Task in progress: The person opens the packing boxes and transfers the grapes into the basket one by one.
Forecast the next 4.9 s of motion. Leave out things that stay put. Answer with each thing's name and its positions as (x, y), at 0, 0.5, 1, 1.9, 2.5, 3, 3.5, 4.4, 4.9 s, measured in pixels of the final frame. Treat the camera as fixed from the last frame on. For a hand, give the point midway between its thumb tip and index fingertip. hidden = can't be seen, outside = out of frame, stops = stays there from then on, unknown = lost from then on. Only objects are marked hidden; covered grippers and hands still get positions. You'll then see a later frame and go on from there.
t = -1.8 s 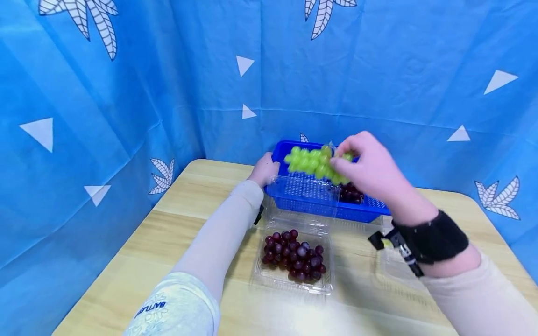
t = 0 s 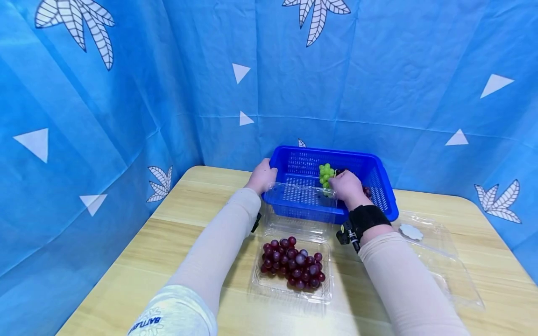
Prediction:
bunch of green grapes: (328, 179) (325, 191) (325, 191) (324, 192) (324, 192) (324, 192) (324, 192) (324, 192) hidden
bunch of red grapes: (292, 263) (292, 263) (292, 263) (292, 263) (289, 261) (288, 261) (286, 252) (286, 240) (304, 191)
clear plastic clamshell box: (295, 246) (295, 246) (295, 246) (295, 246) (295, 246) (292, 247) (287, 250) (281, 280) (281, 280)
right hand: (330, 184) (328, 189) (332, 184) (288, 255) (286, 272) (285, 265) (284, 258) (285, 243) (301, 194)

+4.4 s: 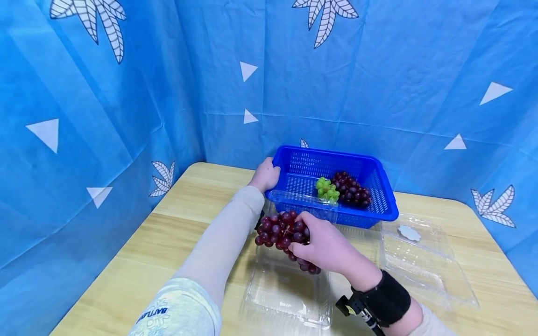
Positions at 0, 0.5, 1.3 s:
bunch of red grapes: (289, 238) (309, 190) (308, 180)
right hand: (290, 239) (307, 192) (303, 176)

